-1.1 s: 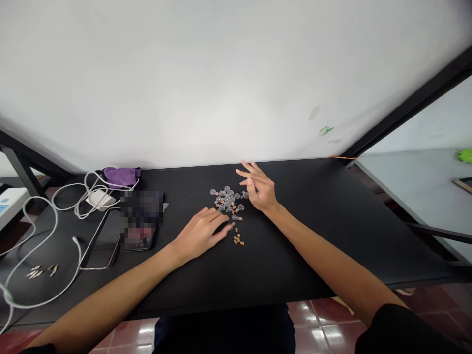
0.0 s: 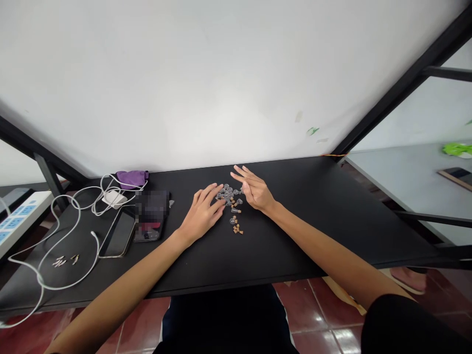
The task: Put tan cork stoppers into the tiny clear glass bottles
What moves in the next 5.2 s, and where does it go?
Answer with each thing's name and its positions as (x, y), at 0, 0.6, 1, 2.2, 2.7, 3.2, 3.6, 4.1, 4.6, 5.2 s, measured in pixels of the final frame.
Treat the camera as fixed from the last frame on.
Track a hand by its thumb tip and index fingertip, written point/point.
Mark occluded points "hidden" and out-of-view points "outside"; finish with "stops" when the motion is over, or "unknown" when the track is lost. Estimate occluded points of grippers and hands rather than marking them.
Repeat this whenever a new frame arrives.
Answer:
tiny clear glass bottle: (233, 220) (233, 220) (233, 220) (233, 220) (233, 220) (231, 221) (230, 210) stops
tan cork stopper: hidden hidden hidden hidden hidden hidden hidden (239, 224) (239, 206) (225, 192)
left hand: (222, 207)/(227, 202) (226, 214)/(229, 210) (208, 194)/(213, 191) (224, 201)/(223, 196) (222, 196)/(221, 194) (223, 198)/(221, 198) (223, 198)/(220, 198) (223, 197)/(220, 197) (223, 198)/(221, 197) (227, 202)/(227, 195)
right hand: (244, 184)/(229, 176) (255, 174)/(241, 178) (254, 171)/(245, 182) (228, 195)/(231, 193) (236, 192)/(241, 195) (233, 219)/(234, 221) (233, 213)/(236, 213) (238, 221)/(243, 223) (242, 207)/(244, 209) (226, 192)/(228, 194)

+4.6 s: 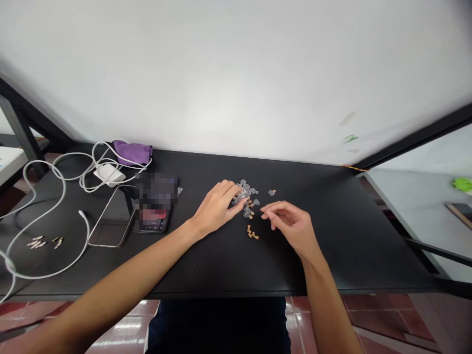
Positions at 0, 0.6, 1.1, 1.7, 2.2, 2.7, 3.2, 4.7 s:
tiny clear glass bottle: (240, 198) (246, 198) (247, 202) (247, 202) (246, 203) (245, 202) (243, 204) (247, 205)
tan cork stopper: (262, 210) (250, 193) (251, 196) (252, 199) (252, 206) (250, 205) (247, 207) (251, 206)
left hand: (246, 198)/(243, 196) (249, 204)/(250, 195) (251, 209)/(250, 199) (251, 209)/(246, 203) (247, 206)/(247, 205) (245, 204)/(248, 203) (243, 203)/(249, 201) (250, 209)/(250, 207)
right hand: (267, 213)/(267, 214) (253, 193)/(252, 194) (252, 194)/(252, 199) (252, 199)/(253, 202) (252, 209)/(252, 205) (250, 207)/(248, 205) (247, 208)/(247, 206) (254, 213)/(250, 209)

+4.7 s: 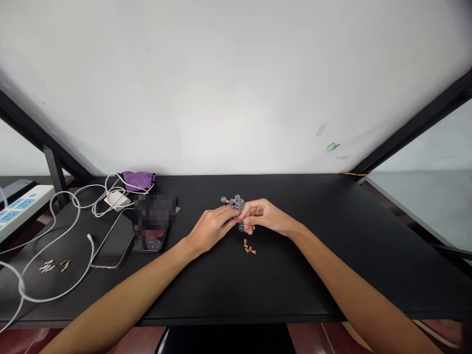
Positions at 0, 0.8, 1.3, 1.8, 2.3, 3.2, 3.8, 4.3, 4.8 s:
left hand: (240, 221)/(242, 219) (241, 223)/(242, 222) (235, 214)/(235, 215) (237, 227)/(232, 227) (236, 221)/(238, 224) (241, 221)/(242, 218) (237, 217)/(237, 216) stops
right hand: (243, 223)/(241, 221) (243, 226)/(244, 223) (248, 203)/(244, 204) (251, 191)/(253, 196) (247, 204)/(247, 203) (242, 216)/(240, 212) (244, 226)/(244, 223) (252, 257)/(248, 249) (248, 252)/(249, 248)

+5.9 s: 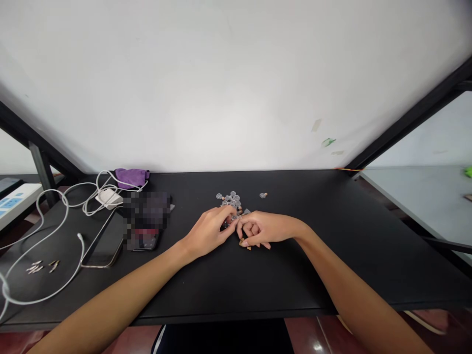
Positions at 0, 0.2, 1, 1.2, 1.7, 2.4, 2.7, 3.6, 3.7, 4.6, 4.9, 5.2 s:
right hand: (242, 246)/(244, 240) (241, 244)/(245, 241) (240, 239)/(248, 241) (240, 239)/(249, 241) (243, 237)/(249, 242) (241, 238)/(251, 241) (242, 239)/(251, 242) (240, 238)/(251, 242) (241, 238)/(251, 241) (242, 238)/(251, 241) stops

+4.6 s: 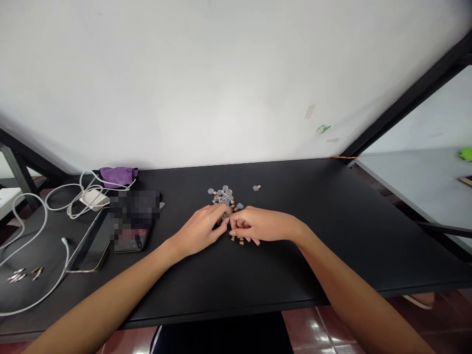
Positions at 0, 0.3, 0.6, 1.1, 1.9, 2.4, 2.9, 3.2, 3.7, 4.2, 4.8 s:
tan cork stopper: (231, 232) (230, 232) (232, 232) (231, 230) (228, 227) (229, 222) stops
right hand: (233, 234)/(243, 237) (234, 234)/(244, 237) (237, 233)/(246, 238) (236, 230)/(246, 235) (231, 230)/(246, 232) (231, 225)/(241, 226) (231, 226)/(239, 225) (230, 226)/(239, 224) (230, 221)/(242, 223) (230, 221)/(243, 223) (234, 224)/(243, 226)

